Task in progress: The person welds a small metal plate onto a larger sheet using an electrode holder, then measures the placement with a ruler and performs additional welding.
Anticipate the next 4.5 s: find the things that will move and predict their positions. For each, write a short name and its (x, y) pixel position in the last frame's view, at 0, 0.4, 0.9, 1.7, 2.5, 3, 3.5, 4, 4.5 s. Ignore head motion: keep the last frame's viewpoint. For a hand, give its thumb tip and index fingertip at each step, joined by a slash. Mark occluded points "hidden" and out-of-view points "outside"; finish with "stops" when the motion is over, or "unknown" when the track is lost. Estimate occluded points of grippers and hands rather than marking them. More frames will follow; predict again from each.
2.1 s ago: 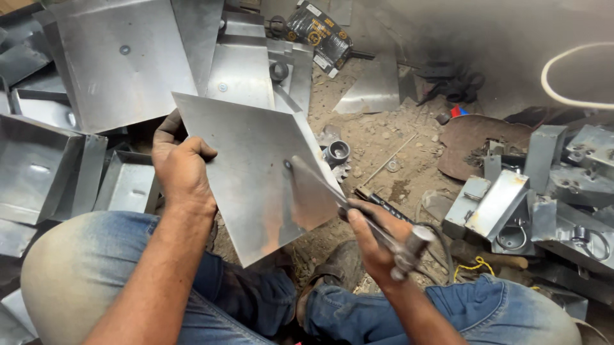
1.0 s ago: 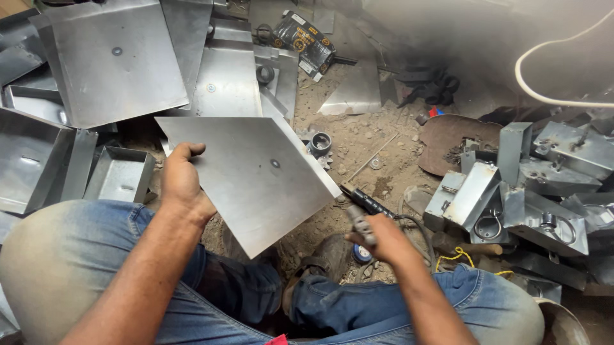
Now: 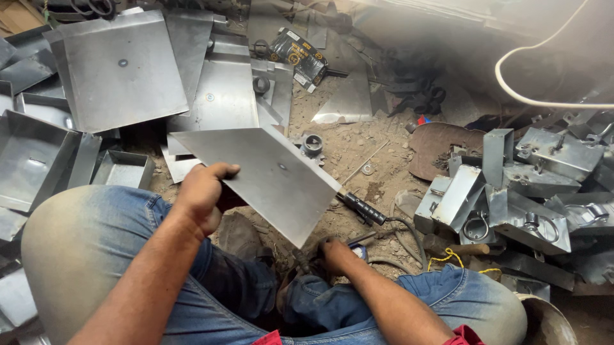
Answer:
flanged steel sheet with weld spot and ring: (264, 177) (239, 145) (192, 134) (188, 128) (177, 131) (169, 113) (163, 87) (166, 91) (166, 95)
left hand: (232, 164)/(237, 168) (196, 146)/(209, 143) (174, 143)/(178, 135) (170, 146)/(171, 138) (163, 152)/(162, 146) (149, 124)/(149, 115) (134, 109)/(142, 112) (135, 110)/(107, 142) (163, 110)/(120, 119)
right hand: (322, 261)/(322, 249) (316, 264)/(315, 252) (340, 192)/(355, 176) (372, 174)/(393, 139) (398, 68)/(426, 23) (379, 222)/(372, 194) (362, 236)/(359, 214) (362, 239)/(359, 215) (364, 240)/(361, 218)

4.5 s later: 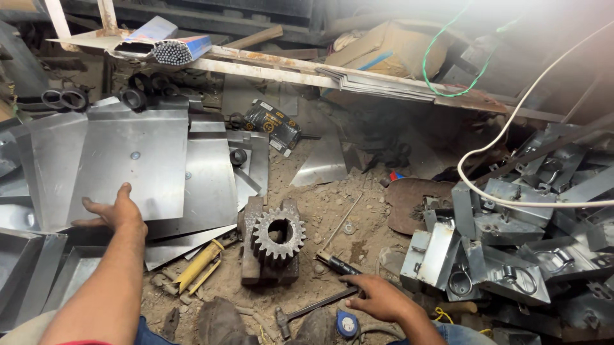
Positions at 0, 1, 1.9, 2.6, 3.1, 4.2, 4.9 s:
flanged steel sheet with weld spot and ring: (132, 168) (138, 192) stops
plain square flanged steel sheet: (379, 80) (379, 80) (380, 83) (356, 94) (269, 226) (280, 199) (280, 199)
left hand: (129, 185)/(82, 199) (263, 210)/(266, 178) (345, 99)/(343, 84) (302, 91)/(297, 98) (228, 250)/(224, 241) (215, 253)/(204, 226) (156, 318)/(150, 293)
right hand: (348, 304)/(344, 277) (410, 128)/(427, 102) (417, 98)/(437, 97) (419, 120)/(428, 112) (322, 277)/(317, 268) (348, 229)/(348, 220) (369, 177)/(374, 180)

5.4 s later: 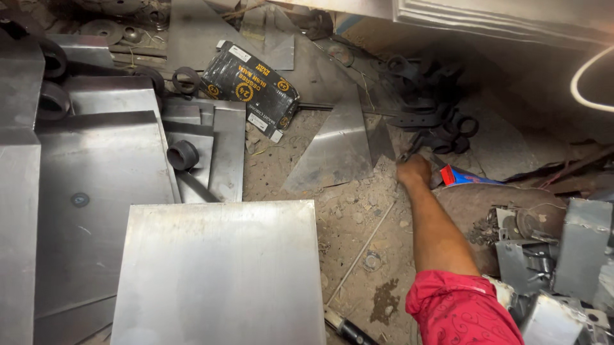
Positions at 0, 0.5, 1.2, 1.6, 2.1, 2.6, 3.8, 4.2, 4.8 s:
pointed metal strap with holes and ring end: hidden (445, 136) (306, 301) (258, 292) (244, 315) outside (219, 342) (229, 332) (232, 290)
left hand: outside/(84, 321) (126, 339)/(133, 284) (306, 341)/(311, 329) (264, 320)/(271, 318) outside/(261, 344) outside outside outside (239, 321)/(232, 317)
right hand: (398, 159)/(409, 162) (461, 147)/(456, 151) (320, 254)/(321, 260) outside outside/(281, 342) outside/(275, 339) (515, 331)/(554, 284) outside/(418, 295) outside/(381, 282)

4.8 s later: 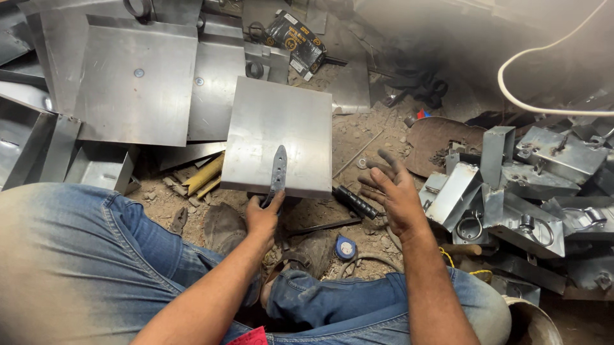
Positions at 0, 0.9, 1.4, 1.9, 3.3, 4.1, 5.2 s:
left hand: (282, 192)/(275, 196) (276, 198)/(275, 194) (274, 196)/(273, 194) (274, 196)/(274, 194) (264, 186)/(267, 190) stops
right hand: (374, 169)/(382, 152) (453, 186)/(420, 186) (396, 168)/(478, 135) (371, 178)/(381, 160) (326, 176)/(342, 169) (368, 189)/(374, 186) (306, 212)/(328, 177)

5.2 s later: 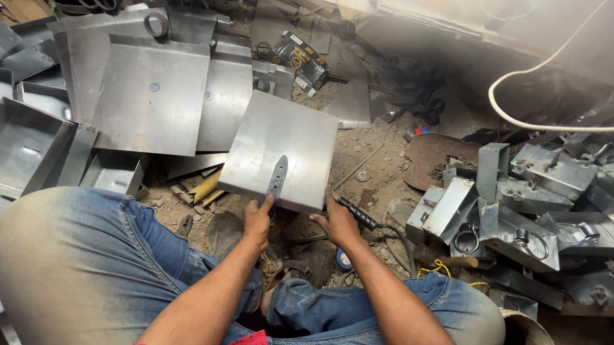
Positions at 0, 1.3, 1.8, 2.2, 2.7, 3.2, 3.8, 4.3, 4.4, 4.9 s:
pointed metal strap with holes and ring end: (277, 182) (265, 178) (265, 180) (267, 178) (267, 182) (274, 177) (276, 176) (281, 177) (278, 179) (276, 179)
blue tape measure: (343, 260) (343, 260) (343, 260) (343, 260) (345, 253) (341, 250) (287, 227) (275, 230) (275, 232) (304, 232)
left hand: (270, 194)/(272, 199) (254, 187)/(257, 190) (252, 187)/(255, 190) (255, 188)/(255, 194) (258, 192)/(258, 201) (266, 191)/(266, 198) (271, 190)/(273, 196) (277, 192)/(278, 204) (278, 191)/(279, 204) (273, 192)/(276, 200)
right hand: (310, 218)/(331, 185) (366, 198)/(374, 185) (365, 193)/(375, 178) (409, 176)/(401, 178) (353, 264)/(355, 252) (344, 255)/(344, 243) (288, 226)/(287, 224) (276, 234)/(289, 214) (280, 232)/(290, 215) (296, 230)/(300, 214)

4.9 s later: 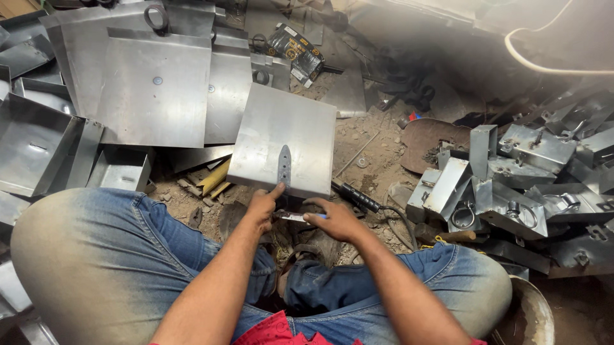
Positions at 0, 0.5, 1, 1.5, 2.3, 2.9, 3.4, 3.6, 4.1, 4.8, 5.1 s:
blue tape measure: (319, 218) (405, 214) (398, 181) (392, 179) (390, 179) (390, 179) (390, 179) (389, 179) (394, 178) (343, 162) (342, 163)
right hand: (307, 218)/(309, 203) (394, 213)/(390, 213) (390, 183)/(394, 178) (383, 181)/(387, 176) (381, 182)/(383, 179) (381, 182)/(383, 179) (381, 182)/(384, 179) (381, 182)/(383, 179) (384, 184)/(386, 182) (336, 167)/(341, 165) (337, 168)/(341, 165)

